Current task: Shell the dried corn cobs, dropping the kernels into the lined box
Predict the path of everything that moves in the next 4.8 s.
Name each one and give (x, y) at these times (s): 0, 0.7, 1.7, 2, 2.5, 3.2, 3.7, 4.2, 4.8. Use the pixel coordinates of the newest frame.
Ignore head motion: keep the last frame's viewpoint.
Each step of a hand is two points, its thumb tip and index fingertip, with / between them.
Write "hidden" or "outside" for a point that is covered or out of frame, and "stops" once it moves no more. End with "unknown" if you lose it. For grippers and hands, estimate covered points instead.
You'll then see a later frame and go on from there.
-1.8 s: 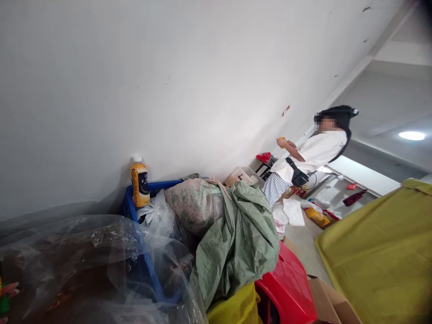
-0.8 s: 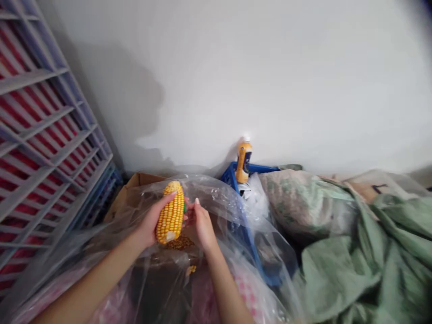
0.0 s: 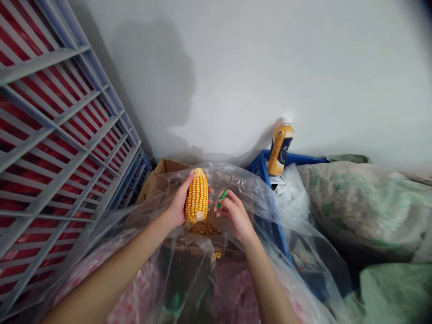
dried yellow corn cob: (196, 196) (195, 196) (209, 204) (211, 206) (217, 213) (260, 212) (223, 206) (223, 202) (224, 218)
small green-handled pick tool: (221, 200) (211, 212) (221, 212) (224, 211) hidden hidden (247, 216) (242, 205) (237, 215)
left hand: (194, 174)/(208, 183) (192, 176)/(199, 183) (203, 185)/(214, 187) (208, 187)/(214, 192) (208, 181)/(217, 195) (246, 180)/(256, 180) (213, 174)/(233, 174) (217, 188)/(226, 188) (215, 195)/(219, 203)
right hand: (221, 201)/(221, 199) (202, 215)/(203, 213) (219, 199)/(209, 201) (210, 204)/(210, 201) (221, 209)/(212, 211) (273, 207)/(249, 202) (215, 203)/(216, 195) (219, 207)/(225, 188) (220, 217)/(221, 206)

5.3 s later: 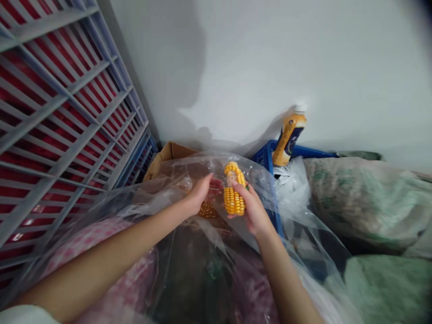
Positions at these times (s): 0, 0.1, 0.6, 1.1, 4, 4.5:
dried yellow corn cob: (234, 189) (249, 183) (274, 188) (272, 191) (265, 243) (291, 289)
small green-handled pick tool: (247, 185) (251, 186) (269, 188) (292, 192) hidden hidden
clear plastic sheet: (203, 238) (203, 238) (203, 238) (215, 217) (217, 211) (218, 223)
left hand: (213, 176)/(218, 185) (202, 179)/(205, 187) (181, 110)/(183, 112) (176, 164)/(171, 165) (234, 304)/(232, 262) outside/(209, 320)
right hand: (232, 183)/(231, 181) (249, 177)/(245, 175) (279, 181)/(267, 178) (278, 185)/(264, 177) (255, 244)/(254, 235) (282, 303)/(275, 262)

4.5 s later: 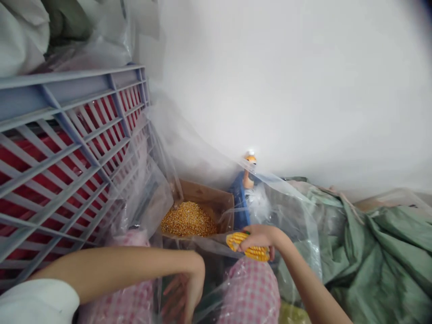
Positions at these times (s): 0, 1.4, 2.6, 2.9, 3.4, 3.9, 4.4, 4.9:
dried yellow corn cob: (248, 247) (209, 200) (211, 198) (210, 198) (205, 195) (210, 196) (215, 199) (211, 202)
small green-handled pick tool: hidden (216, 191) hidden hidden hidden hidden (225, 190) (219, 194)
clear plastic sheet: (209, 229) (202, 197) stops
left hand: (210, 313)/(205, 299) (204, 188)/(207, 190) (207, 188)/(211, 188) (206, 189)/(210, 188) (203, 185)/(207, 187) (205, 183)/(202, 187) (207, 180)/(213, 190) (209, 186)/(212, 192)
right hand: (241, 249)/(241, 239) (210, 192)/(206, 195) (214, 190)/(207, 194) (214, 189)/(206, 193) (210, 188)/(207, 188) (216, 188)/(212, 187) (219, 189)/(213, 190) (212, 193)/(211, 191)

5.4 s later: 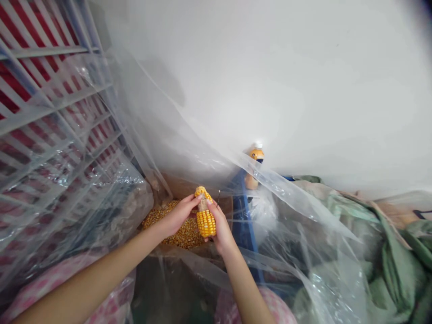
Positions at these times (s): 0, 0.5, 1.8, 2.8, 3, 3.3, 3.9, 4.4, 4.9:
dried yellow corn cob: (205, 212) (204, 212) (200, 208) (196, 210) (196, 211) (192, 208) (195, 211) (194, 207) (193, 209)
small green-handled pick tool: (215, 203) (217, 202) hidden hidden hidden (206, 200) stops
left hand: (205, 197)/(209, 197) (201, 195)/(207, 198) (195, 190)/(199, 193) (192, 197)/(195, 196) (192, 197)/(198, 195) (188, 191)/(195, 191) (191, 196)/(194, 195) (190, 184)/(197, 191) (191, 184)/(197, 192)
right hand: (209, 201)/(204, 198) (207, 202)/(203, 198) (205, 197)/(198, 196) (202, 201)/(198, 197) (201, 201)/(198, 196) (196, 199)/(194, 194) (200, 202)/(196, 197) (197, 199)/(196, 193) (196, 200)/(195, 192)

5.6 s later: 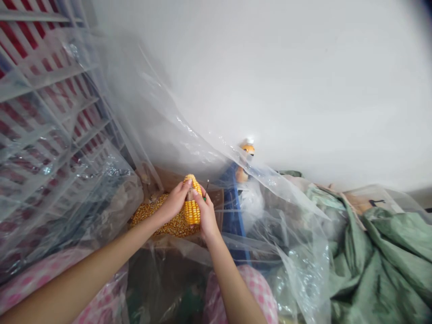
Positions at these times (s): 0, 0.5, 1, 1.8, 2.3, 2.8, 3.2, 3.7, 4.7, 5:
dried yellow corn cob: (192, 201) (192, 201) (191, 201) (193, 196) (195, 196) (197, 193) (198, 192) (197, 194) stops
small green-handled pick tool: (206, 193) (204, 197) (206, 194) (206, 192) (209, 193) (214, 188) (215, 187) (212, 192) stops
left hand: (193, 181)/(197, 185) (192, 180)/(195, 188) (187, 183)/(192, 191) (195, 186)/(198, 189) (188, 185)/(197, 189) (195, 191)/(202, 196) (200, 191)/(206, 195) (200, 191)/(204, 197) stops
right hand: (196, 192)/(194, 185) (190, 195)/(197, 184) (198, 192)/(199, 185) (202, 189)/(202, 182) (205, 189)/(204, 182) (209, 188)/(205, 179) (209, 188)/(206, 179) (206, 190)/(206, 181) stops

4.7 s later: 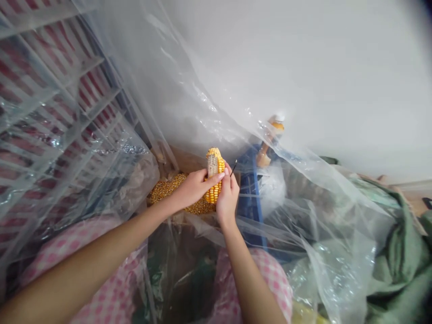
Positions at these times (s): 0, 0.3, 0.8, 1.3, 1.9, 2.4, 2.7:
left hand: (223, 175)/(221, 178) (221, 175)/(221, 181) (214, 168)/(219, 176) (218, 179)/(216, 183) (215, 170)/(214, 184) (210, 165)/(208, 184) (219, 181)/(211, 185)
right hand: (227, 172)/(224, 162) (225, 174)/(222, 164) (224, 174)/(218, 165) (222, 176)/(217, 168) stops

